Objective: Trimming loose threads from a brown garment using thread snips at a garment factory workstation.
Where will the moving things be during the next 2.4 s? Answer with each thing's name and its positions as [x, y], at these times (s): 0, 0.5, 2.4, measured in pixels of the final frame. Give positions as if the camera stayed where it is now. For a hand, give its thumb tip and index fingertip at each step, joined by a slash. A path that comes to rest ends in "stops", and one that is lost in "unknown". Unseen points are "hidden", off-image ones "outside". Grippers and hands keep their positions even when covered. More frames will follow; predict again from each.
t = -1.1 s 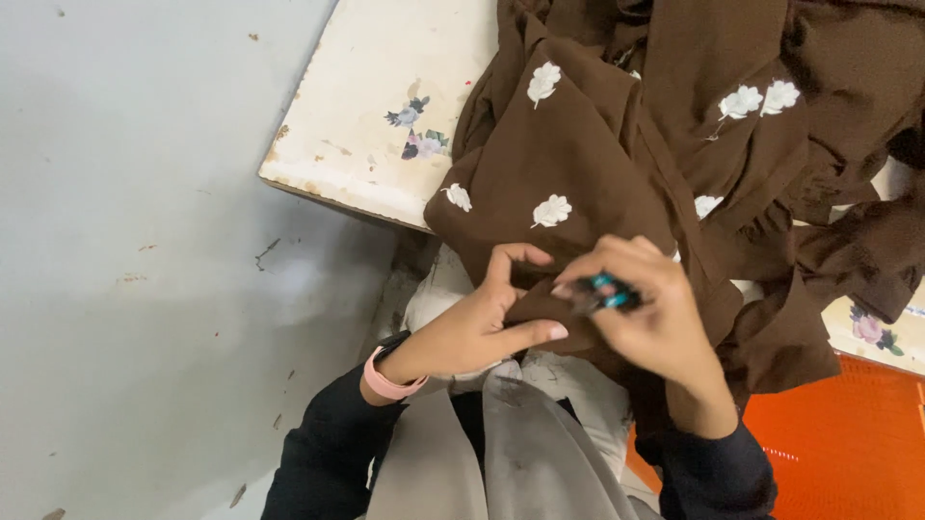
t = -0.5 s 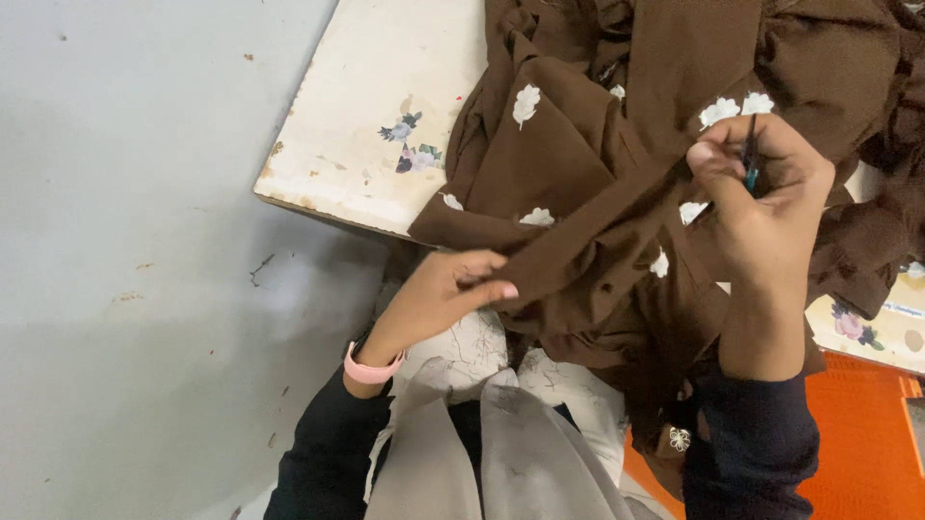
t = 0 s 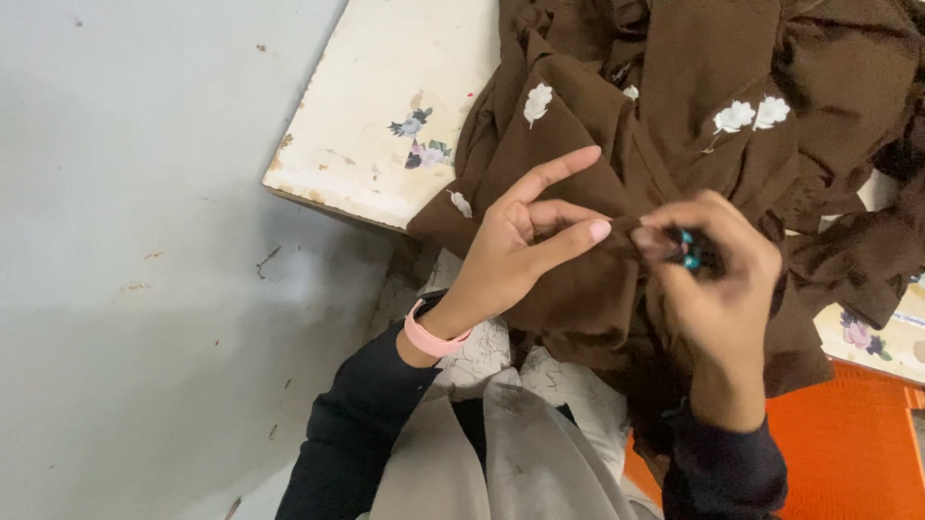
brown garment with white flowers: [665, 181] [679, 186] [735, 161]
teal and black thread snips: [684, 248] [660, 280] hidden
left hand: [600, 229]/[597, 153] [621, 252]/[615, 198] [563, 102]/[574, 95]
right hand: [635, 236]/[652, 223] [663, 289]/[685, 268] [874, 286]/[855, 282]

